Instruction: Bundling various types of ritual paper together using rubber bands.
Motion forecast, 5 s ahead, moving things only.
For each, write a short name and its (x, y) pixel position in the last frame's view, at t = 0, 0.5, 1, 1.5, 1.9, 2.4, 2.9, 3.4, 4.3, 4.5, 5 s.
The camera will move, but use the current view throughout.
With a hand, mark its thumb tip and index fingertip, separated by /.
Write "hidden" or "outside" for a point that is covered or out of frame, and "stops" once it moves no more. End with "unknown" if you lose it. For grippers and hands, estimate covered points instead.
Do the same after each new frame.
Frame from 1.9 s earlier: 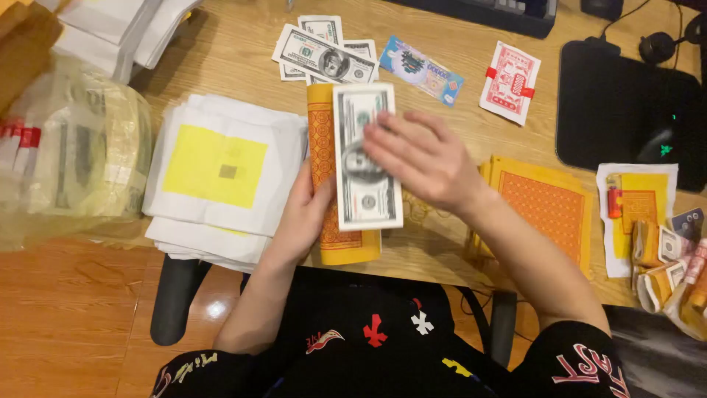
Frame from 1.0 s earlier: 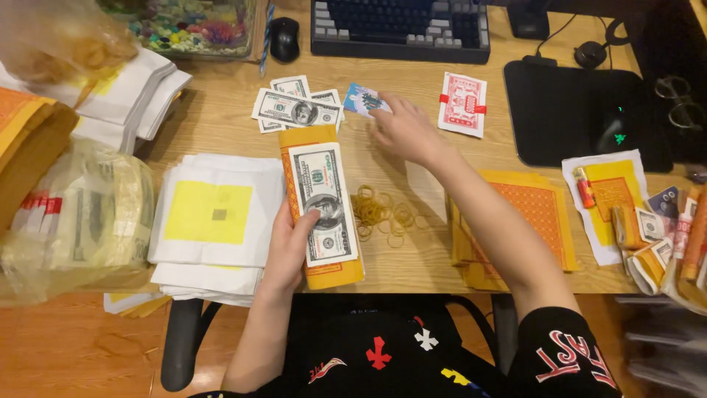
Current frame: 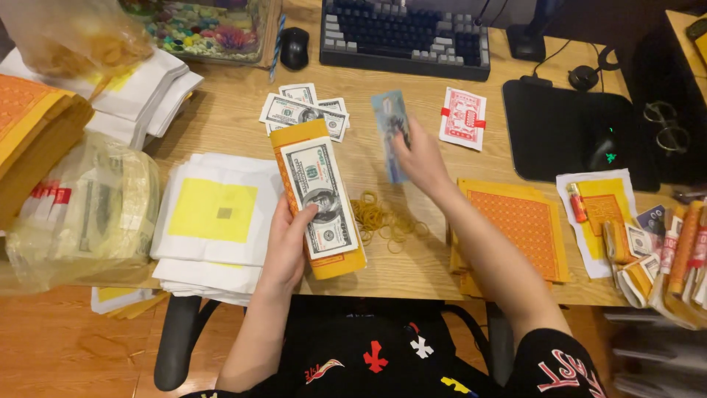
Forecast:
folded orange ritual paper bundle: (318, 199) (333, 212) (335, 217) (328, 211) (331, 212) (347, 227) (347, 224) (345, 233) (327, 215) (332, 217) (339, 222)
stack of imitation dollar bills: (320, 199) (332, 215) (332, 221) (327, 214) (329, 214) (348, 224) (350, 222) (343, 235) (328, 222) (332, 223) (339, 227)
blue imitation banknote: (392, 135) (368, 202) (362, 199) (354, 193) (355, 191) (375, 179) (375, 179) (368, 194) hidden hidden hidden
red and white ritual money packet: (463, 118) (463, 118) (463, 118) (463, 109) (448, 107) (369, 222) (377, 221) (352, 243) (341, 231) (345, 231) (353, 236)
left hand: (312, 204)/(305, 180) (328, 218)/(323, 188) (326, 222)/(323, 193) (321, 219)/(316, 190) (326, 220)/(324, 191) (338, 223)/(336, 199) (338, 220)/(335, 192) (333, 223)/(340, 207) (311, 217)/(315, 191) (316, 217)/(321, 194) (326, 219)/(331, 197)
right hand: (395, 136)/(397, 129) (359, 192)/(341, 195) (359, 205)/(345, 197) (439, 123)/(459, 115) (443, 111)/(458, 118) (370, 248)/(349, 236) (375, 252)/(352, 236) (395, 289)/(372, 245) (402, 213)/(402, 208) stops

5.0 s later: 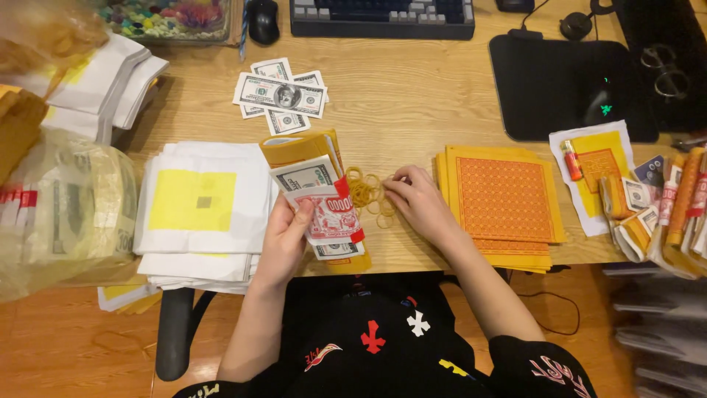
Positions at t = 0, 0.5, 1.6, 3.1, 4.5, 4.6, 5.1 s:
folded orange ritual paper bundle: (318, 202) (316, 201) (328, 208) (369, 242) (339, 163) (338, 161) (346, 177)
stack of imitation dollar bills: (318, 207) (316, 206) (329, 213) (364, 252) hidden hidden hidden
red and white ritual money packet: (330, 216) (329, 215) (336, 220) (368, 257) (367, 182) (368, 181) (366, 158)
left hand: (303, 200)/(308, 177) (302, 199)/(306, 173) (314, 200)/(323, 182) (357, 238)/(363, 221) (365, 191)/(354, 188) (365, 188)/(361, 188) (295, 245)/(328, 195)
right hand: (386, 193)/(385, 186) (387, 189)/(389, 186) (395, 172)/(391, 165) (387, 235)/(395, 251) (369, 182)/(371, 179) (366, 181)/(368, 176) (362, 179)/(362, 171)

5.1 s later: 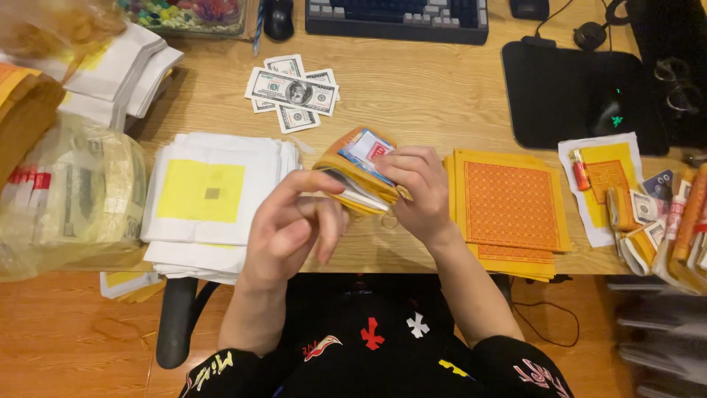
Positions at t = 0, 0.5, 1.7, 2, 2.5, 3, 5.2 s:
folded orange ritual paper bundle: (359, 172) (413, 153) (392, 159) (366, 189) (448, 285) outside hidden
stack of imitation dollar bills: hidden (409, 168) (390, 163) (366, 193) (605, 243) outside hidden
blue imitation banknote: (367, 154) hidden hidden hidden (491, 279) hidden hidden
red and white ritual money packet: (380, 154) (399, 177) (391, 172) (378, 202) (481, 284) outside hidden
left hand: (308, 235)/(342, 188) (371, 186)/(351, 129) (376, 175)/(357, 137) (360, 171)/(359, 159) (419, 277)/(437, 239) (359, 234)/(372, 223) (196, 173)/(183, 163)
right hand: (375, 175)/(376, 167) (421, 151)/(433, 144) (398, 180)/(391, 177) (392, 225)/(379, 189) (517, 311)/(475, 267) outside unknown

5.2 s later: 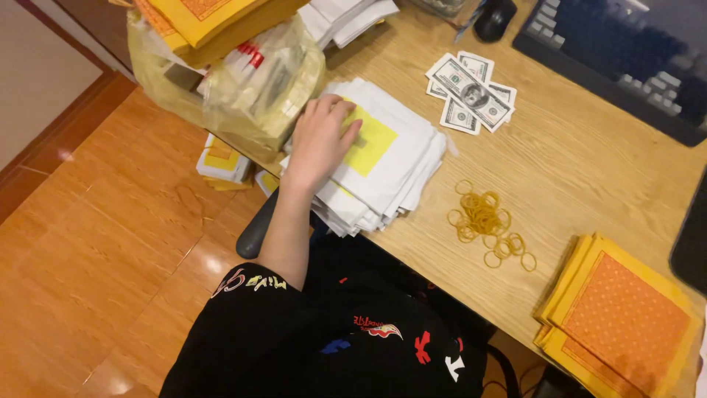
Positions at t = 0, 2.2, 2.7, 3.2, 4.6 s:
tied stack of orange ritual paper: (215, 20) hidden hidden (265, 21) (515, 238)

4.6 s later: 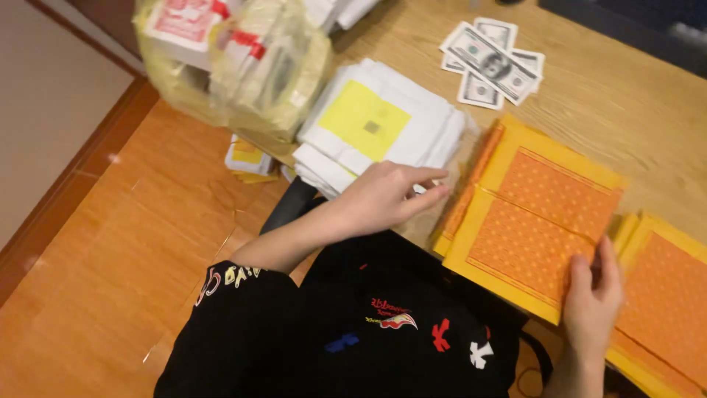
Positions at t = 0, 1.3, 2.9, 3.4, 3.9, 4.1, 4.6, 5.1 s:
red lighter: outside outside outside outside outside (698, 281) (596, 307) (533, 310)
red and white ritual money packet: hidden hidden hidden hidden hidden (418, 115) (521, 227) (528, 266)
left hand: (441, 187)/(445, 171) (241, 33)/(237, 15) unknown
right hand: (580, 254)/(602, 237) (607, 270)/(609, 255) (630, 262)/(636, 244) outside outside (684, 291)/(705, 276) (562, 281)/(581, 259) (496, 277)/(586, 252)

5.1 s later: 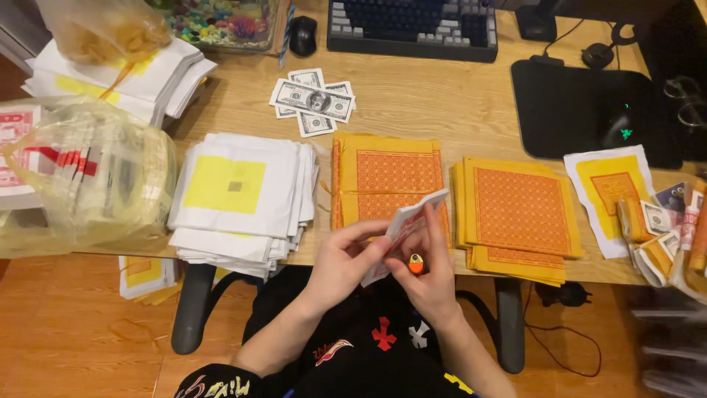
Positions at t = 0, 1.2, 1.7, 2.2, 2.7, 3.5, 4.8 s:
red lighter: (415, 264) (418, 271) (429, 278) (421, 281) (411, 273) (469, 266) (474, 192)
red and white ritual money packet: (400, 234) (410, 225) (397, 218) (390, 205) (388, 212) (460, 225) (399, 204)
red and white ritual money packet: hidden hidden hidden hidden hidden (402, 223) (331, 220)
left hand: (392, 240)/(397, 223) (398, 258)/(400, 249) (396, 253)/(406, 247) (372, 242)/(379, 233) (373, 229)/(379, 208) (392, 220)/(398, 226) (332, 211)/(337, 187)
right hand: (387, 257)/(429, 203) (401, 267)/(421, 216) (407, 254)/(416, 232) (392, 255)/(389, 242) (379, 256)/(381, 227) (454, 235)/(446, 231) (482, 180)/(482, 128)

